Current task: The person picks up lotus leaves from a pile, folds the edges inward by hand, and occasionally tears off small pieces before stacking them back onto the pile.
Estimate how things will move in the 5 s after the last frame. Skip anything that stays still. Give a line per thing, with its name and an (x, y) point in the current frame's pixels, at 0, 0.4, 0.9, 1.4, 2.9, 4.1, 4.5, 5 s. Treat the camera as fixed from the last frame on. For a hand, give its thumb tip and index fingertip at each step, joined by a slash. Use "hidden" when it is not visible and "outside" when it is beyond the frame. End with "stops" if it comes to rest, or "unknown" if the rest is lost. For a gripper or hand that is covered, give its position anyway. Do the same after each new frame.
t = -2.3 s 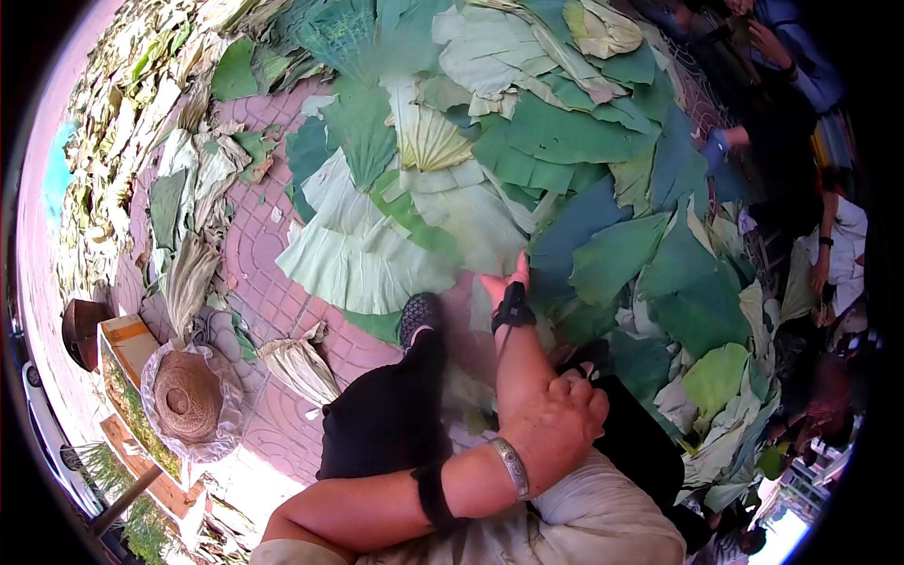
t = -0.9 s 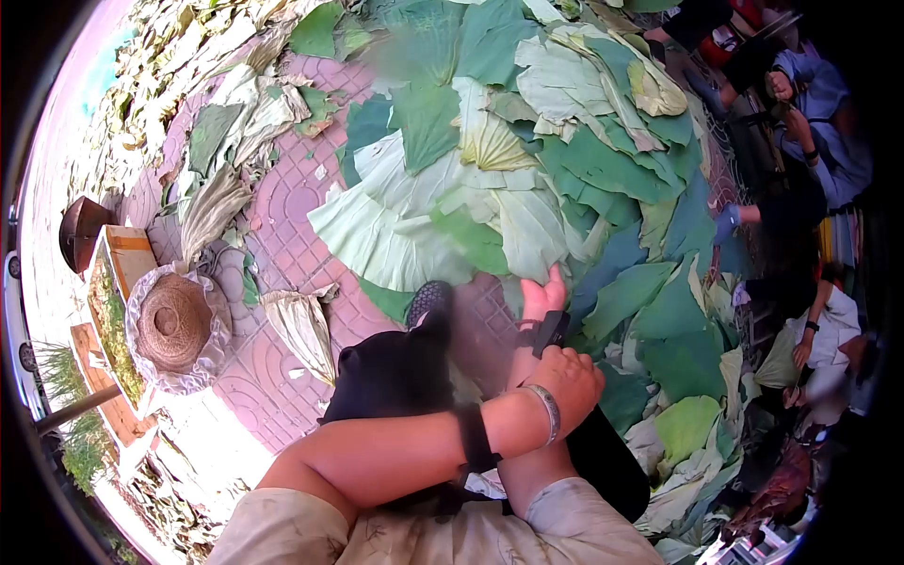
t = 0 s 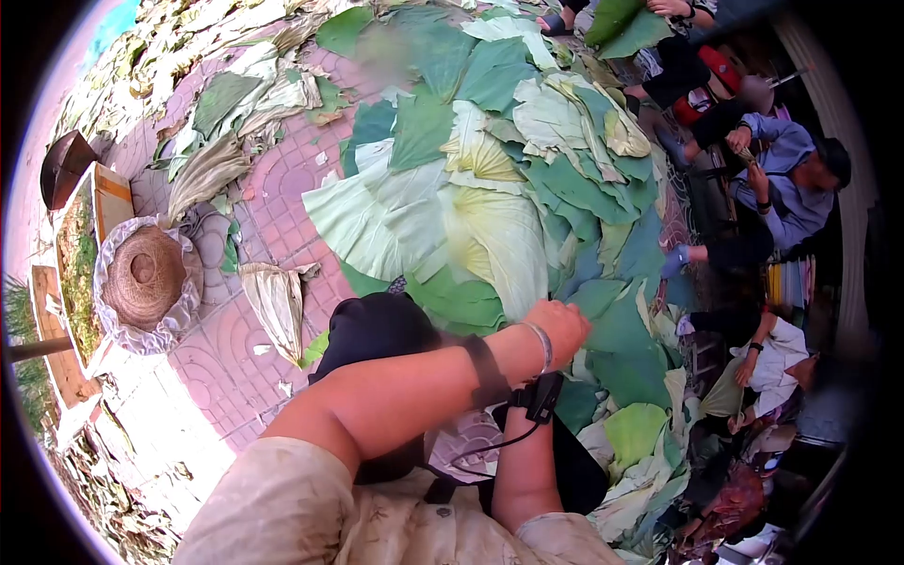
large pale green lotus leaf: (494, 243) (501, 288) (657, 386) (633, 496) stops
tan folded lotus leaf: hidden hidden hidden (511, 339) (554, 350) (658, 407) stops
pale fan-shaped lotus leaf: hidden hidden hidden (549, 273) (549, 273) (549, 273) (517, 269) (576, 317)
left hand: (564, 348)/(568, 332) (551, 375)/(556, 356) (550, 387)/(545, 370) (572, 301)/(574, 270) (584, 323)/(599, 306) (541, 388)/(545, 370) stops
right hand: (529, 323)/(526, 310) (583, 393)/(577, 379) (658, 415)/(670, 400) (520, 363)/(521, 358) (546, 367)/(543, 364) (534, 336)/(534, 334) (500, 308)/(502, 310) (579, 363)/(581, 356)

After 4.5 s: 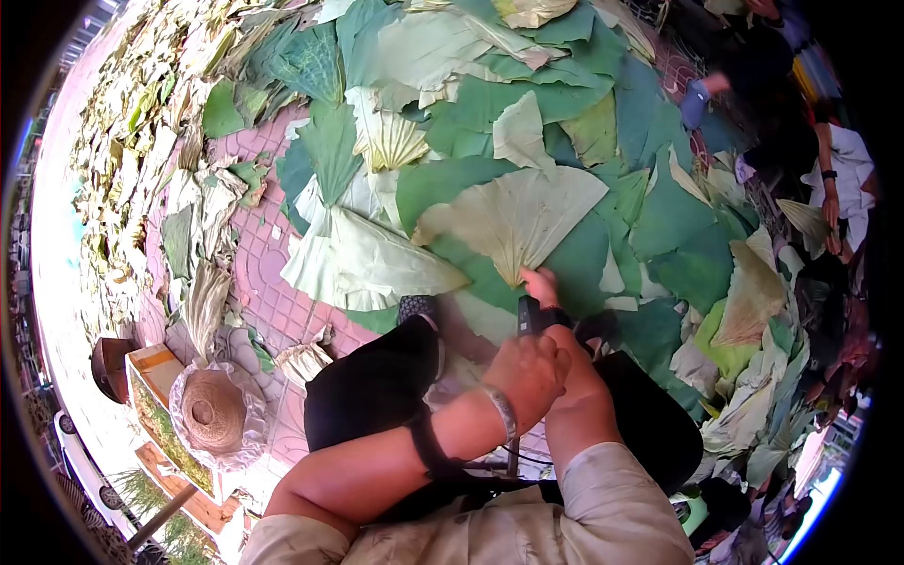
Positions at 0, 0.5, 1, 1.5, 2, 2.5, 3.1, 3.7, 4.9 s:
pale fan-shaped lotus leaf: (514, 219) (598, 250) (775, 364) (751, 377) stops
bright green lotus leaf with pale underside: (393, 260) (393, 260) (393, 260) (393, 260) (393, 260) (417, 260) (644, 384) (645, 439) (765, 420)
left hand: (557, 388)/(549, 367) (558, 391)/(558, 367) (558, 391)/(556, 365) (556, 391)/(554, 369) (552, 373)/(556, 356) (533, 367)/(538, 348) (573, 364)/(572, 335) (612, 382)/(647, 357) (592, 372)/(604, 353)
right hand: (520, 269)/(526, 267) (625, 306)/(625, 294) (740, 408)/(741, 413) (622, 322)/(617, 315) (456, 315)/(454, 302) (473, 262)/(475, 253) (683, 438)/(710, 398) (670, 476)/(684, 458) (778, 465)/(780, 462)

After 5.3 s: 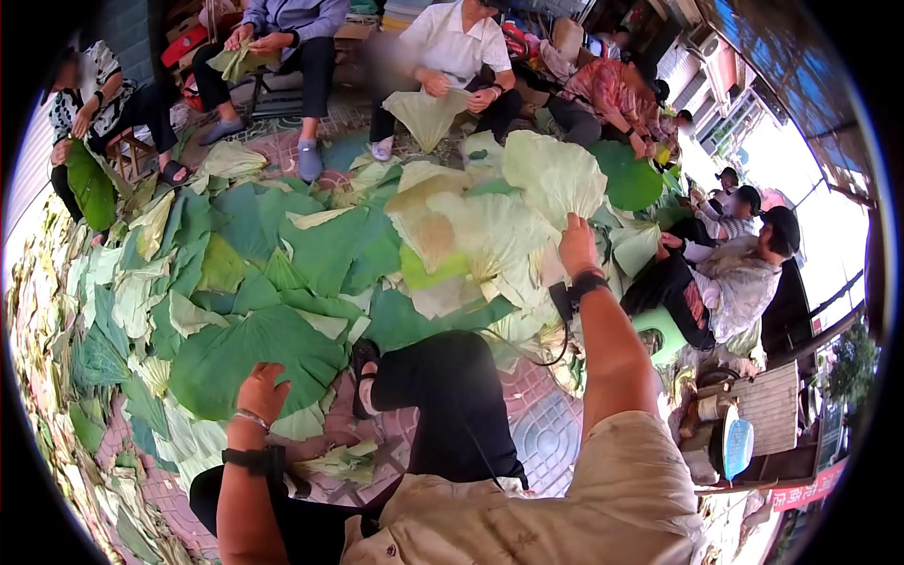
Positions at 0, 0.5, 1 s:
bright green lotus leaf with pale underside: (554, 175) (511, 218) (511, 218)
left hand: (286, 386)/(281, 371) (287, 392)/(279, 379) (288, 413)/(285, 406)
right hand: (567, 235)/(569, 219) (379, 308)/(378, 301) (298, 352)/(299, 344)

